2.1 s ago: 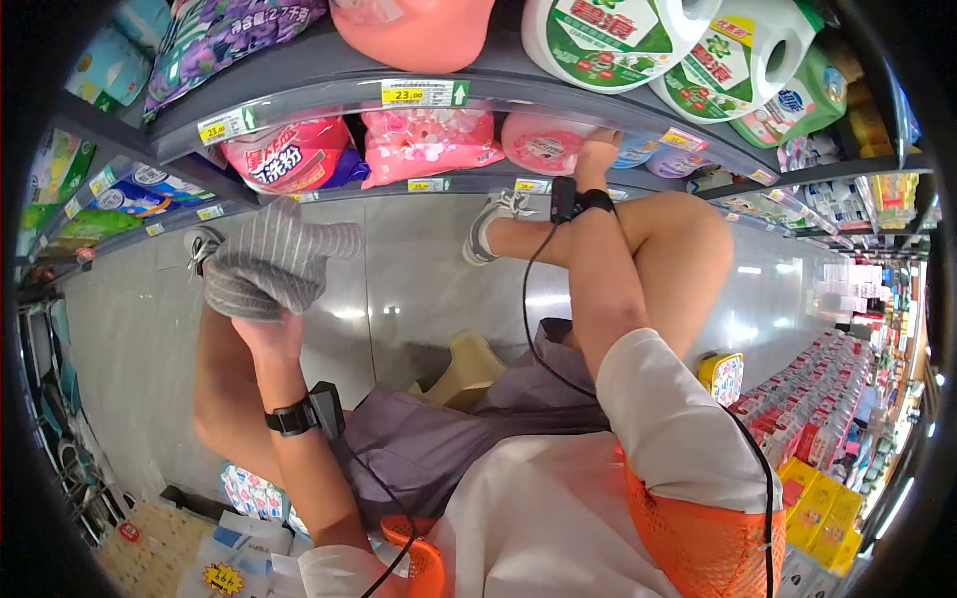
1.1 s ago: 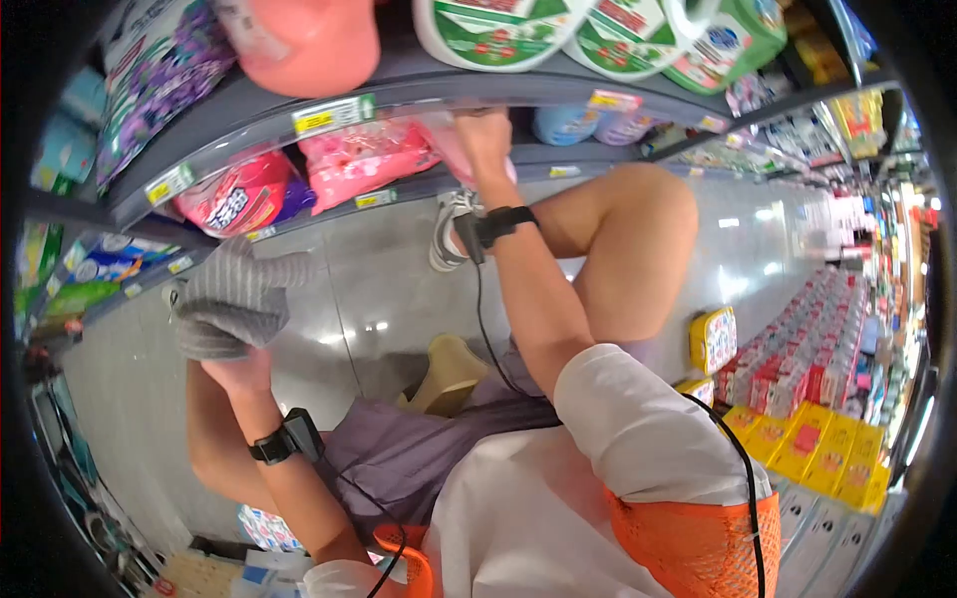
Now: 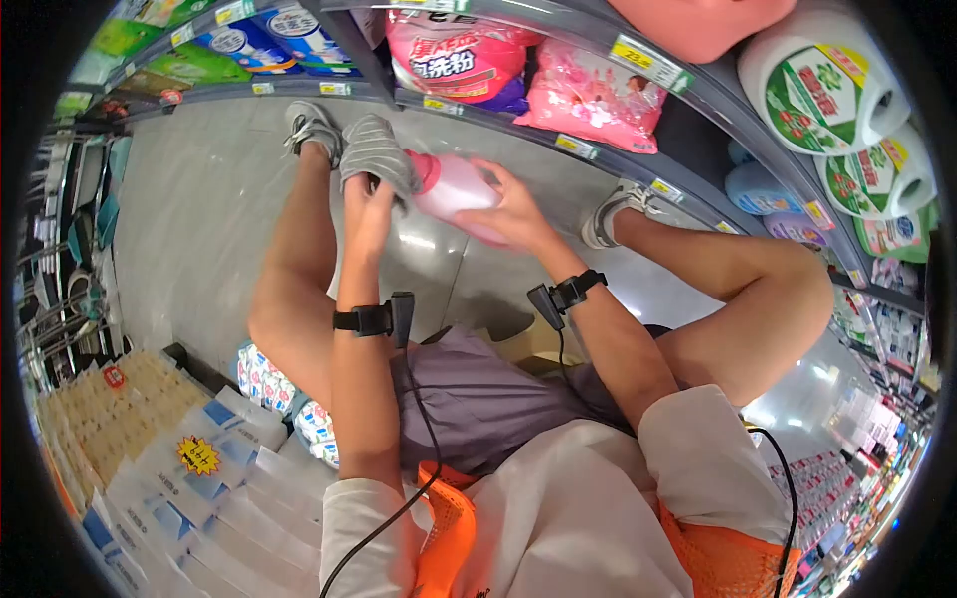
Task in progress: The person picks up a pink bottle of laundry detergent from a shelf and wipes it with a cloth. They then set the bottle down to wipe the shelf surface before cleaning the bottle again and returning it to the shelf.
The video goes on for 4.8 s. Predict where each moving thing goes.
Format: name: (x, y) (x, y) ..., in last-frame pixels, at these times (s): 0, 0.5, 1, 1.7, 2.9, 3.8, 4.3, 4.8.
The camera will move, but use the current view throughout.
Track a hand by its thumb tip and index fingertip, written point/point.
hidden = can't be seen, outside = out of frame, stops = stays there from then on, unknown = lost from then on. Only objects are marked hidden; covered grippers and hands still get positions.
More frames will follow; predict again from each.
small pink detergent bottle: (456, 191) (467, 207) (508, 209) (485, 201) (493, 203) (493, 206) (489, 199) (468, 200)
gray striped cloth: (375, 154) (333, 176) (451, 194) (466, 188) (474, 198) (476, 205) (461, 198) (450, 225)
left hand: (394, 169)/(385, 146) (316, 177)/(318, 160) (461, 216)/(463, 185) (480, 198)/(469, 173) (469, 213)/(455, 176) (477, 200)/(468, 169) (479, 210)/(433, 170) (464, 240)/(418, 189)
right hand: (457, 217)/(471, 163) (485, 235)/(480, 181) (523, 240)/(503, 184) (464, 239)/(474, 162) (469, 236)/(471, 173) (480, 225)/(489, 177) (473, 221)/(484, 170) (472, 234)/(479, 172)

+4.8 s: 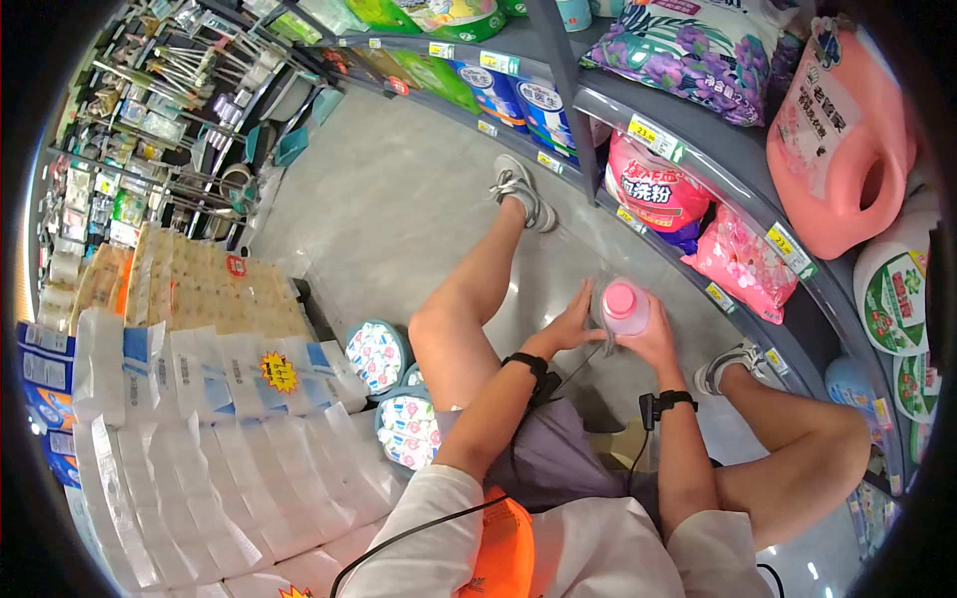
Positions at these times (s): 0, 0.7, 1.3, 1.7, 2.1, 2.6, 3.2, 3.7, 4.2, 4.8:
small pink detergent bottle: (625, 308) (640, 280) (648, 269) (622, 293) (623, 301) stops
gray striped cloth: (601, 321) (614, 303) (627, 251) (602, 263) (608, 275) (639, 279) (651, 285) (648, 282) (650, 289) (627, 269)
left hand: (607, 338)/(589, 281) (622, 293)/(607, 265) (625, 253)/(610, 231) (581, 279)/(595, 276) (606, 268)/(610, 265) (621, 271)/(635, 269) (648, 282)/(659, 283) (639, 276)/(650, 281) (644, 281)/(653, 287) (604, 267)/(617, 272)
right hand: (616, 336)/(641, 290) (635, 301)/(652, 278) (669, 274)/(651, 279) (658, 294)/(651, 289) (654, 302)/(651, 290) stops

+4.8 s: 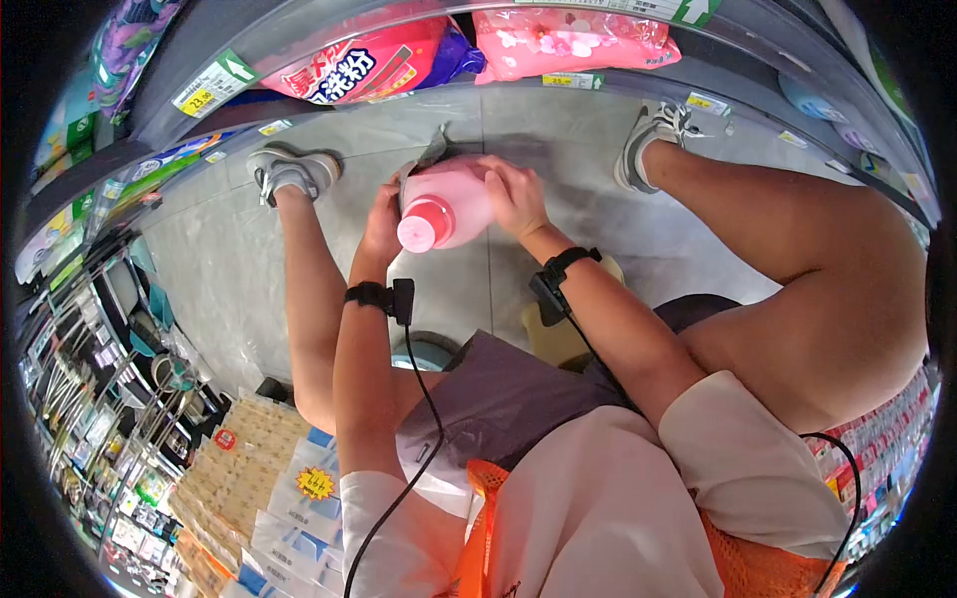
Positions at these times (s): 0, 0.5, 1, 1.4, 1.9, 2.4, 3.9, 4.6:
small pink detergent bottle: (447, 205) (448, 207) (448, 229) (428, 212) stops
gray striped cloth: (426, 154) (448, 153) (485, 199) (462, 188) stops
left hand: (397, 183)/(420, 167) (427, 162)/(453, 159) (473, 225)/(497, 188) (623, 522)/(661, 517) (494, 240)/(508, 223) (465, 236)/(478, 214) (450, 245)/(460, 208) (561, 570)/(593, 559)
right hand: (486, 174)/(478, 164) (484, 174)/(475, 165) (491, 141)/(493, 129) (459, 174)/(457, 155) (461, 179)/(459, 159) stops

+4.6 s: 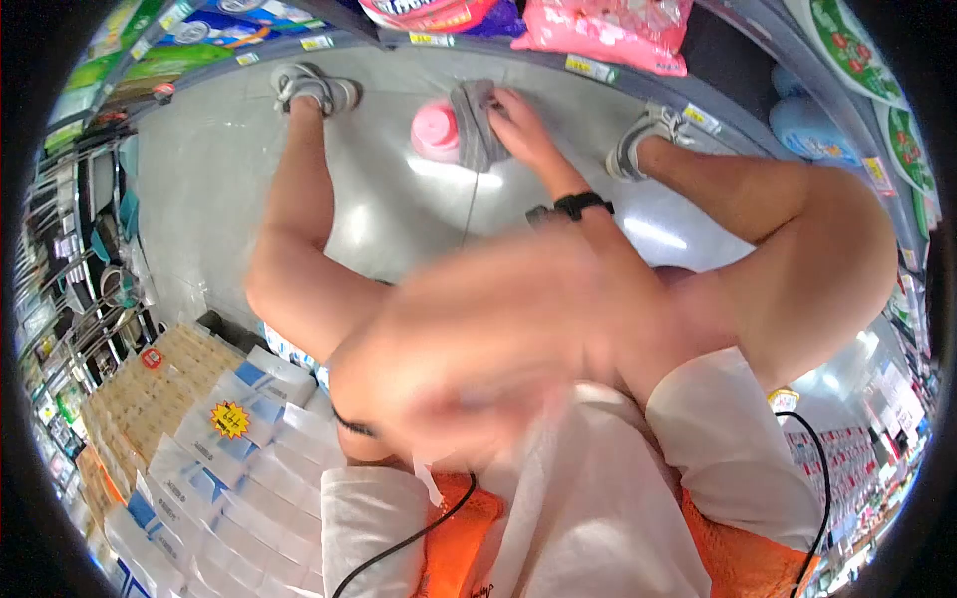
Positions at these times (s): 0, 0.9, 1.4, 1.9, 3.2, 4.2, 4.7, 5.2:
small pink detergent bottle: (441, 132) (451, 137) (403, 137) (409, 133) (413, 115) (423, 116) (423, 113) (429, 100)
gray striped cloth: (477, 126) (475, 125) (440, 146) (448, 144) (457, 107) (461, 102) (473, 102) (483, 107)
left hand: (576, 410)/(634, 356) (443, 103)/(443, 95) (394, 99)/(394, 93) (393, 93)/(394, 94) (414, 86)/(406, 82) (411, 87)/(406, 86) (408, 77)/(402, 79) (409, 76)/(401, 81)
right hand: (482, 109)/(485, 93) (484, 108)/(484, 102) (451, 131)/(451, 127) (448, 122)/(445, 122) (453, 114)/(460, 98) (439, 127)/(436, 100) (447, 121)/(443, 100) (450, 120)/(458, 96)

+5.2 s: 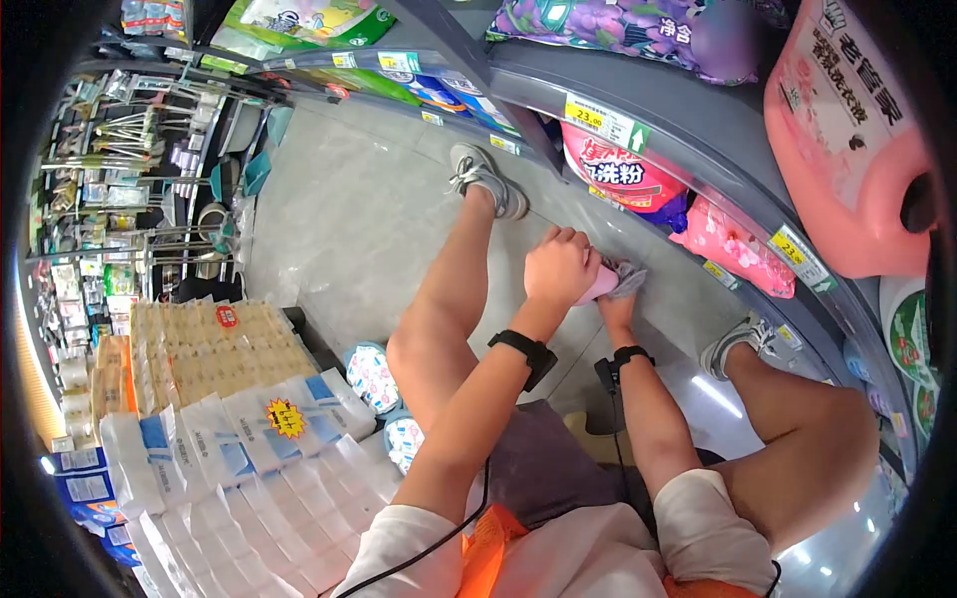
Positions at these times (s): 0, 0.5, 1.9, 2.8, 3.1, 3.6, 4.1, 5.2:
small pink detergent bottle: (598, 280) (593, 279) (600, 283) (623, 288) (595, 282) stops
gray striped cloth: (627, 278) (620, 272) (600, 292) (615, 279) (610, 278) (619, 288) (620, 291) (602, 285)
right hand: (597, 278)/(610, 259) (593, 276)/(600, 254) (577, 304)/(581, 285) (573, 295)/(597, 259) (612, 274)/(607, 263) (607, 289)/(619, 283) (596, 294)/(610, 285) (573, 304)/(582, 276)

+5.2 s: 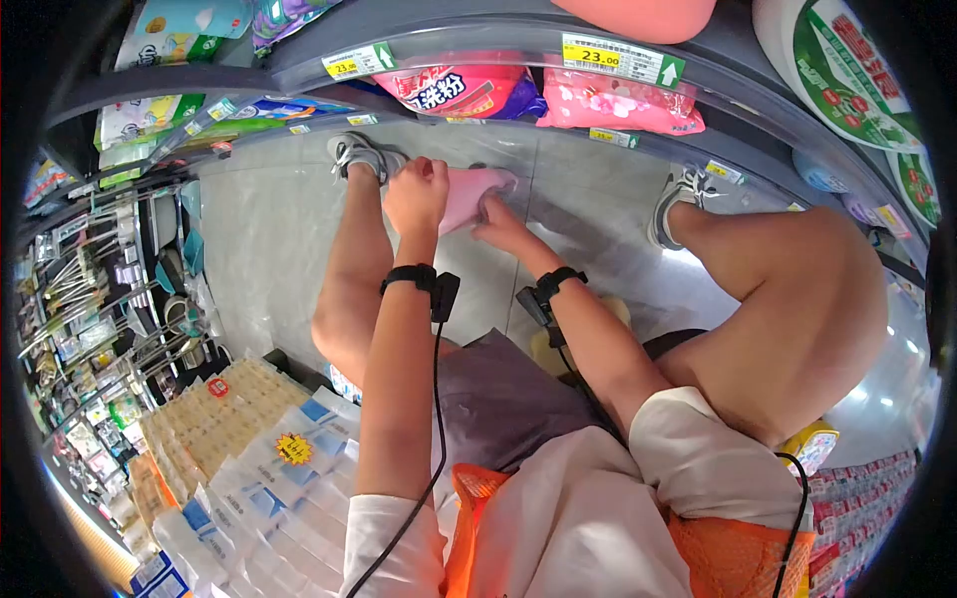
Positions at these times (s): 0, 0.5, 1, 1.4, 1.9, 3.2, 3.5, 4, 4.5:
gray striped cloth: (492, 200) (492, 135) (503, 168) (498, 177) (442, 169) (497, 168) (505, 208) (489, 210) (490, 204)
left hand: (438, 161)/(430, 167) (435, 158)/(431, 167) (420, 152)/(431, 165) (421, 152)/(432, 167) (414, 150)/(418, 156) (425, 150)/(424, 156) stops
right hand: (469, 230)/(469, 201) (502, 127)/(484, 118) (501, 167)/(495, 163) (490, 162)/(490, 158) (448, 169)/(444, 158) (498, 164)/(498, 157) (505, 194)/(518, 190) (491, 195)/(482, 187) (492, 197)/(486, 186)

